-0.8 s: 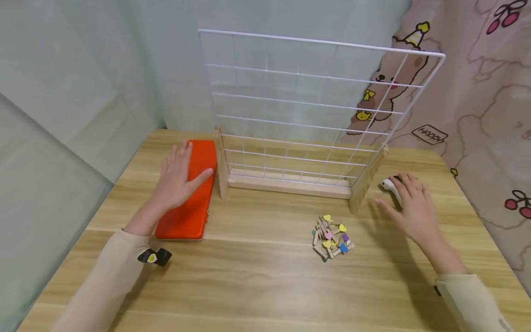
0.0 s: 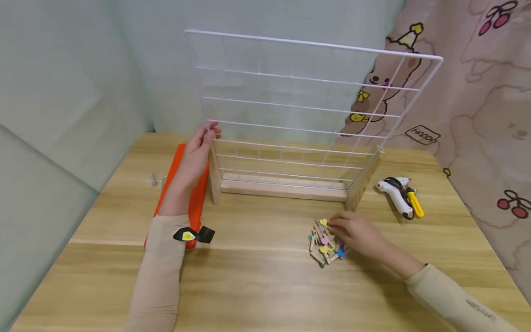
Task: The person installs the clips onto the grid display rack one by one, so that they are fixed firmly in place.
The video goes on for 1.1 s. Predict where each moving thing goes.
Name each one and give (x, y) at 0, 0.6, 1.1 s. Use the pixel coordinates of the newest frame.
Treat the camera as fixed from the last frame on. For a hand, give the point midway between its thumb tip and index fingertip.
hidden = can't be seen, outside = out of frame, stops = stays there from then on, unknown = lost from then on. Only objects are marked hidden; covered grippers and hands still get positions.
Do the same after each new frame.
yellow heart wooden clip: hidden (328, 226) (332, 206)
right hand: (321, 230) (319, 232) (320, 209)

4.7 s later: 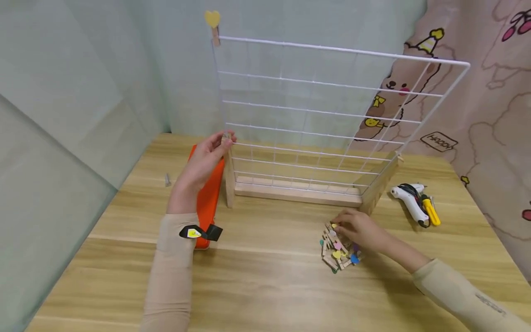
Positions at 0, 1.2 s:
yellow heart wooden clip: (335, 226) (277, 124)
right hand: (325, 226) (264, 126)

